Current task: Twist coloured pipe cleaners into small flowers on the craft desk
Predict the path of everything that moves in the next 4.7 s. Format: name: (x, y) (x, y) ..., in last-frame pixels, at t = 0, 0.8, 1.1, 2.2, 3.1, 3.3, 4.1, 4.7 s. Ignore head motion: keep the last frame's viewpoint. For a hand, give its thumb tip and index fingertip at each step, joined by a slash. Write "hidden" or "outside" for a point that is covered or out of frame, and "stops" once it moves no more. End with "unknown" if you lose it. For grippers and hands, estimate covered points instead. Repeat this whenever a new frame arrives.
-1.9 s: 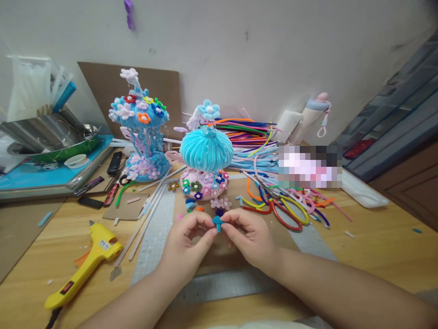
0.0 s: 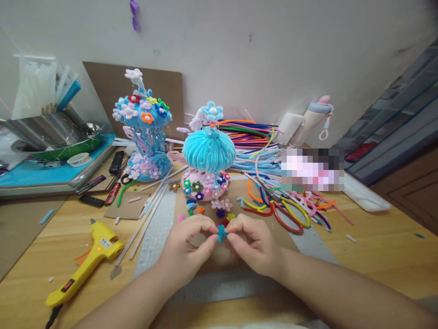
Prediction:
small blue pipe cleaner flower: (222, 233) (227, 258) (225, 259) (219, 237) (219, 235) (219, 229) (219, 233) (216, 228)
left hand: (214, 235)/(217, 238) (223, 256)/(226, 260) (219, 258)/(222, 260) (212, 240)/(214, 243) (213, 233)/(216, 235) (215, 226)/(216, 226) (226, 235)/(218, 236) (224, 231)/(214, 234)
right hand: (229, 234)/(227, 236) (233, 256)/(232, 256) (227, 259)/(230, 256) (223, 239)/(222, 243) (225, 231)/(224, 235) (226, 230)/(225, 234) (226, 234)/(220, 236) (223, 234)/(220, 237)

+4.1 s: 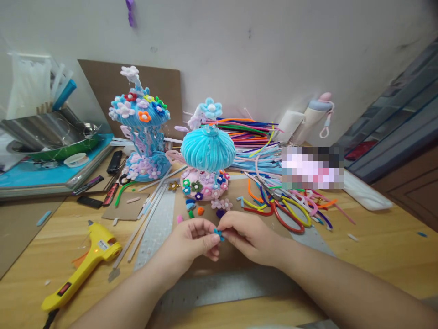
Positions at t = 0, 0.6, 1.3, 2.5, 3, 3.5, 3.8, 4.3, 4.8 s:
left hand: (225, 237)/(218, 237) (224, 233)/(214, 236) (217, 229)/(216, 231) (222, 232)/(215, 233) (223, 233)/(216, 235) (221, 232)/(219, 239) (223, 238)/(219, 242) stops

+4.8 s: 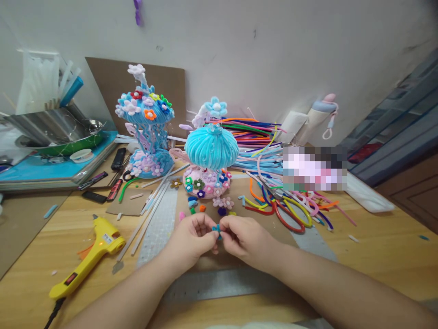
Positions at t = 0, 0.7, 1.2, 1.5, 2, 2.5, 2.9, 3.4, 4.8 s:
small blue pipe cleaner flower: (218, 231) (217, 224) (219, 232) (219, 232) (213, 222) stops
smartphone with lit screen: (315, 169) (315, 169) (315, 169) (315, 169) (315, 169) (305, 171) (306, 171) (311, 170) hidden
left hand: (226, 235)/(217, 233) (221, 226)/(215, 229) (225, 233)/(220, 236) (224, 232)/(220, 237) (217, 223)/(212, 224) stops
right hand: (224, 235)/(223, 240) (220, 231)/(220, 228) (227, 237)/(223, 238) (226, 235)/(223, 237) (298, 146)/(296, 145) (291, 156)/(299, 155) (292, 154)/(298, 158) (303, 149)/(306, 155) unknown

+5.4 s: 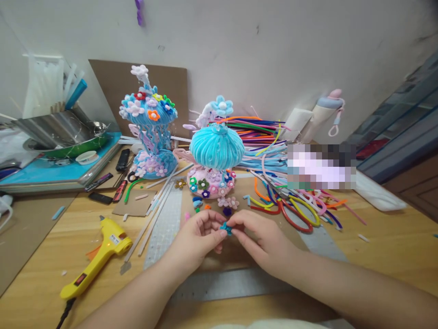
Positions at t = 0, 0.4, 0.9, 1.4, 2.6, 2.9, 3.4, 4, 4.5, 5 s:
small blue pipe cleaner flower: (226, 228) (228, 239) (229, 233) (229, 233) (230, 230) (227, 230) (229, 236) (234, 247) (229, 238) (230, 238)
left hand: (233, 231)/(226, 224) (235, 237)/(230, 227) (237, 236)/(228, 241) (238, 238)/(229, 243) (231, 235)/(228, 242) (234, 230)/(224, 238) (235, 238)/(228, 244) (238, 244)/(230, 253) (235, 236)/(227, 248) (238, 238)/(230, 246)
right hand: (237, 233)/(228, 230) (237, 240)/(232, 242) (238, 237)/(235, 240) (237, 235)/(235, 240) (232, 231)/(236, 234) (233, 233)/(234, 231) (237, 238)/(234, 239) (240, 244)/(238, 248) (238, 241)/(231, 244) (238, 241)/(233, 244)

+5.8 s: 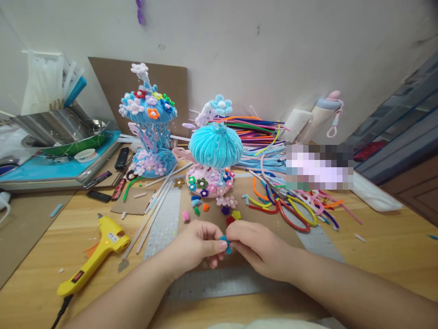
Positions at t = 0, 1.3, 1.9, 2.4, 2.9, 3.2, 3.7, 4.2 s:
small blue pipe cleaner flower: (226, 244) (232, 238) (228, 237) (228, 240) (230, 236) (228, 235) (225, 233) (231, 237)
left hand: (235, 244)/(224, 252) (224, 241)/(231, 250) (235, 237)/(226, 247) (237, 239)/(227, 248) (235, 237)/(230, 244) (234, 235)/(227, 243) (235, 236)/(227, 241) (226, 241)/(229, 250)
right hand: (235, 243)/(230, 251) (232, 239)/(239, 238) (234, 240)/(233, 242) (235, 242)/(236, 245) (237, 235)/(235, 239) (236, 238)/(234, 243) (234, 239)/(235, 247) (236, 240)/(240, 245)

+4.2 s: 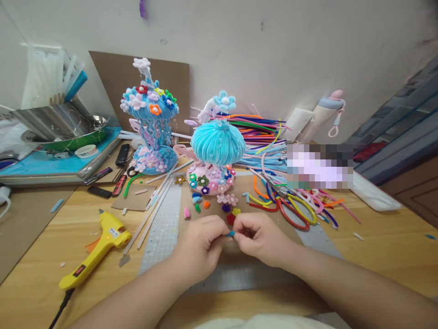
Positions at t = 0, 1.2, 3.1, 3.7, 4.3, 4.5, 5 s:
small blue pipe cleaner flower: (231, 234) (228, 233) (219, 222) (219, 221) (219, 225) (219, 223) (222, 219)
smartphone with lit screen: (320, 168) (320, 168) hidden (315, 165) (313, 163) (317, 164) (317, 164)
left hand: (227, 238)/(230, 246) (233, 229)/(227, 238) (223, 219)/(217, 221) (223, 218)/(220, 218) (223, 222)/(219, 219) (223, 221)/(218, 219) (222, 217)/(219, 215)

